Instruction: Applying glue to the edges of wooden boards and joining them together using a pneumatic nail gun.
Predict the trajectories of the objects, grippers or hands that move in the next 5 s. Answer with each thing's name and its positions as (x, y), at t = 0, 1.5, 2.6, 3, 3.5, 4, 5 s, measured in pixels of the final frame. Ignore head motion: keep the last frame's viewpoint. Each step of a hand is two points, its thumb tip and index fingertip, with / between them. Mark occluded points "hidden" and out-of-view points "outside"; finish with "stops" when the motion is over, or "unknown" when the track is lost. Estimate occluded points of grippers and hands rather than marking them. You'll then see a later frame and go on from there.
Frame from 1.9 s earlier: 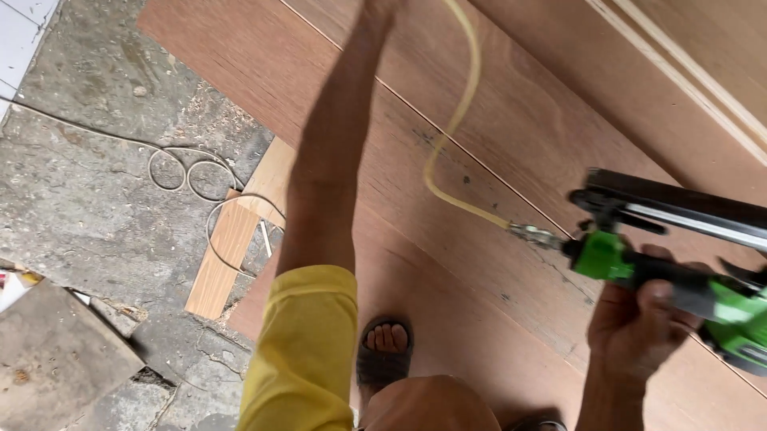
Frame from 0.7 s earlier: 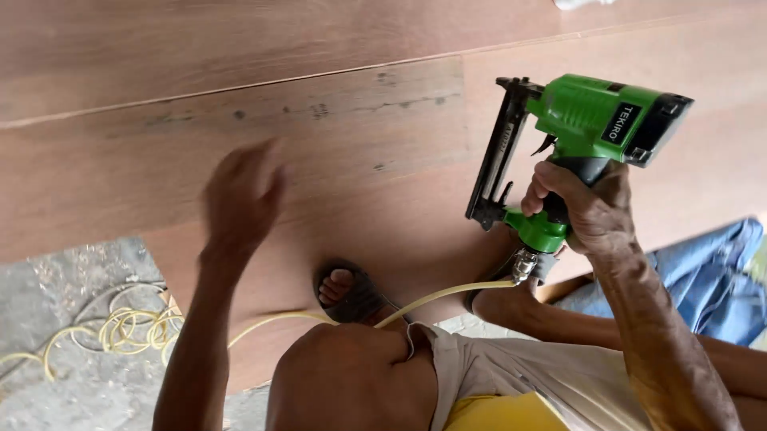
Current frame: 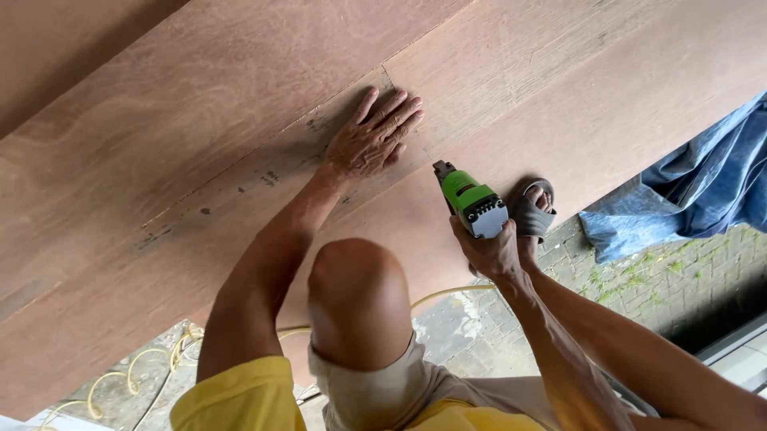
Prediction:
green pneumatic nail gun: (471, 201) (461, 179) (593, 129) (508, 156) (493, 152) (423, 102) (421, 88)
left hand: (402, 144)/(419, 109) (403, 132)/(418, 96) (350, 130)/(322, 102) (357, 123)/(329, 93) (343, 143)/(324, 108) (320, 156)/(309, 125) (323, 157)/(313, 128)
right hand: (452, 218)/(492, 220) (443, 199)/(466, 207) (559, 144)/(616, 101) (473, 159)/(521, 157) (448, 150)/(501, 155) (401, 125)/(433, 143) (392, 111)/(425, 124)

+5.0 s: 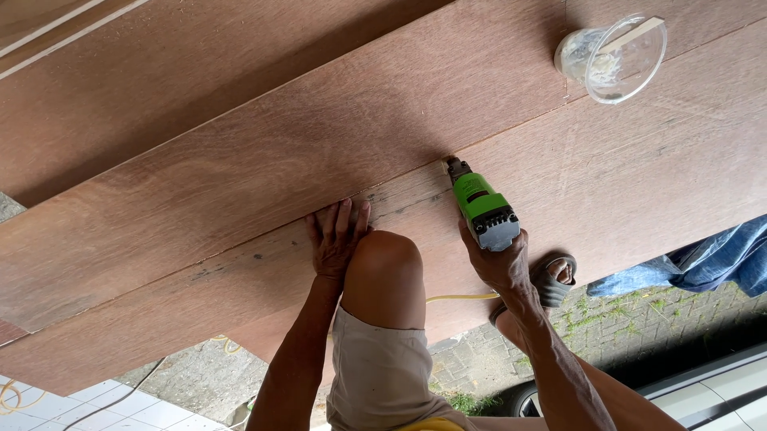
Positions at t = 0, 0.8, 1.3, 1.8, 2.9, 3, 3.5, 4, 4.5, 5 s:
green pneumatic nail gun: (482, 206) (482, 207) (479, 207) (483, 205) (495, 233) (493, 232) (492, 229) (493, 225) (492, 223) (516, 266)
right hand: (451, 221)/(479, 238) (443, 216)/(474, 226) (442, 216)/(483, 230) (442, 216)/(477, 225) (457, 245)/(498, 253) (456, 244)/(496, 253) (451, 239)/(492, 245) (456, 241)/(493, 244) (465, 242)/(509, 244) (478, 270)/(517, 274)

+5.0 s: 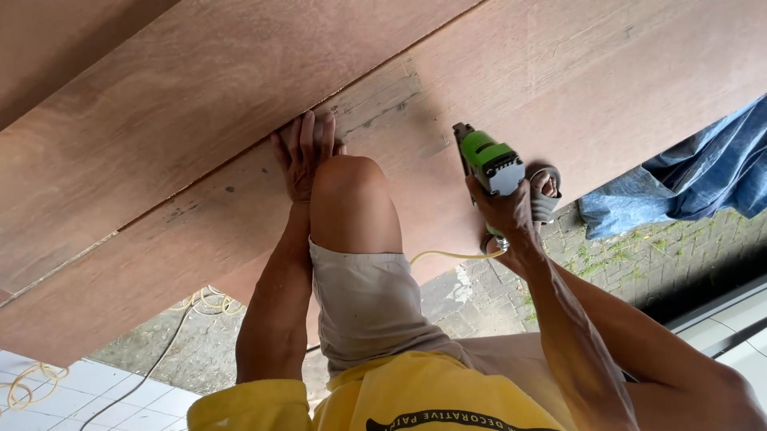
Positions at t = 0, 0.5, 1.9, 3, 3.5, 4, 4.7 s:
green pneumatic nail gun: (489, 162) (467, 154) (488, 221) (577, 159) (572, 166) (562, 177) (562, 177)
left hand: (345, 143)/(331, 116) (343, 144)/(332, 117) (340, 152)/(324, 126) (363, 256)/(361, 254) (185, 291)/(194, 288) unknown
right hand: (449, 169)/(493, 175) (438, 167)/(475, 175) (483, 228)/(489, 188) (541, 161)/(580, 143) (545, 165)/(576, 158) (597, 121)/(615, 124) (603, 37)/(602, 42)

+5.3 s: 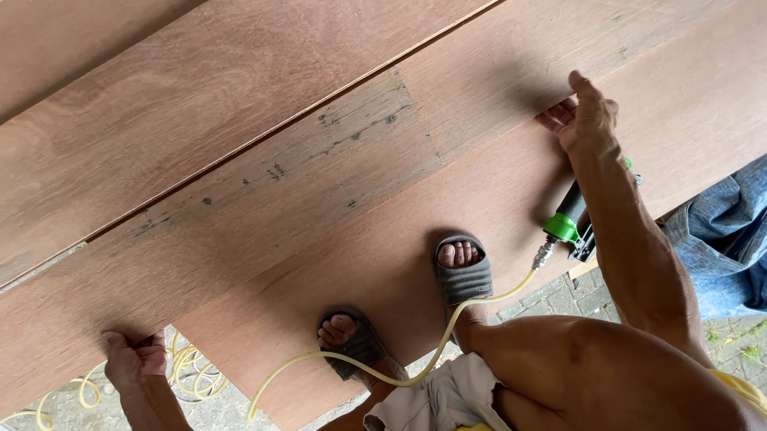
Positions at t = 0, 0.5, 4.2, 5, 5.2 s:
green pneumatic nail gun: (575, 215) (575, 215) (575, 215) (643, 197) (637, 175)
long joined plywood plank: (419, 116) (424, 117) (422, 160) (411, 155) (411, 155)
left hand: (107, 322)/(113, 317) (100, 324)/(103, 318) (116, 318)/(112, 308) (363, 232)/(367, 208) (311, 183)/(279, 147)
right hand: (569, 77)/(590, 94) (600, 61)/(598, 85) (625, 6)/outside (612, 206)/(666, 186) (594, 212)/(592, 223)

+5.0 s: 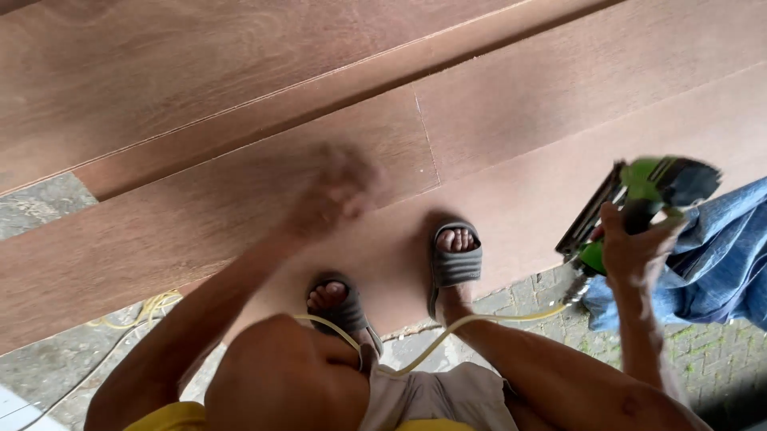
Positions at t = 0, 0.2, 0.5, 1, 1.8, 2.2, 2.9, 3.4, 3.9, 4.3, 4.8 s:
green pneumatic nail gun: (635, 206) (641, 187) (523, 176) (472, 174) (482, 153) (472, 165) (459, 168) (456, 158) (455, 122) (455, 117) (454, 113)
left hand: (372, 199)/(381, 177) (327, 143)/(302, 100) (330, 131)/(304, 93) (329, 126)/(303, 85) (328, 128)/(302, 88) (326, 126)/(301, 85) (328, 120)/(304, 79) (329, 120)/(303, 78) (334, 127)/(307, 84) stops
right hand: (605, 210)/(657, 200) (597, 214)/(593, 223) (492, 188)/(507, 211) (448, 166)/(482, 175) (467, 160)/(469, 166) (452, 162)/(469, 173) (439, 182)/(466, 191) (437, 172)/(468, 193) (416, 132)/(451, 150) (413, 130)/(454, 141) (413, 122)/(450, 130)

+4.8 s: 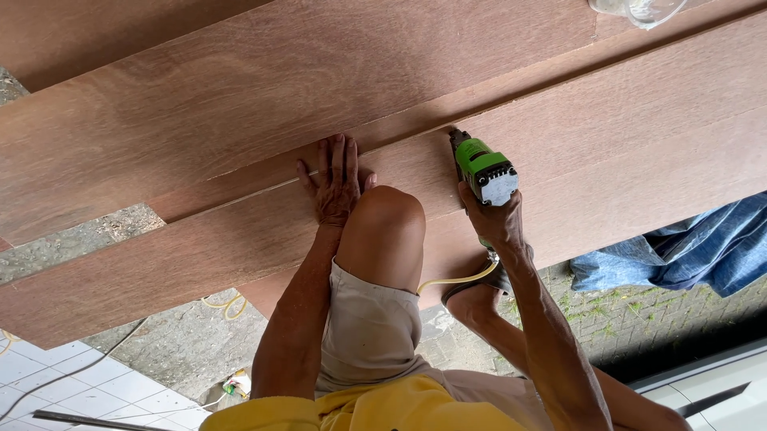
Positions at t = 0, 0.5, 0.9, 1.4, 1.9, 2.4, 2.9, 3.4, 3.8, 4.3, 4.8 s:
green pneumatic nail gun: (483, 170) (508, 213) (495, 238) (490, 233) (490, 235) (494, 228) (491, 222) (492, 223) (493, 207) (489, 192) (488, 189)
right hand: (448, 183)/(478, 184) (475, 213)/(509, 221) (478, 254)/(495, 253) (472, 252)/(502, 254) (473, 250)/(490, 258) (469, 240)/(503, 245) (459, 235)/(496, 239) (462, 237)/(492, 240) (466, 217)/(499, 231) (452, 205)/(485, 210) (451, 204)/(483, 205)

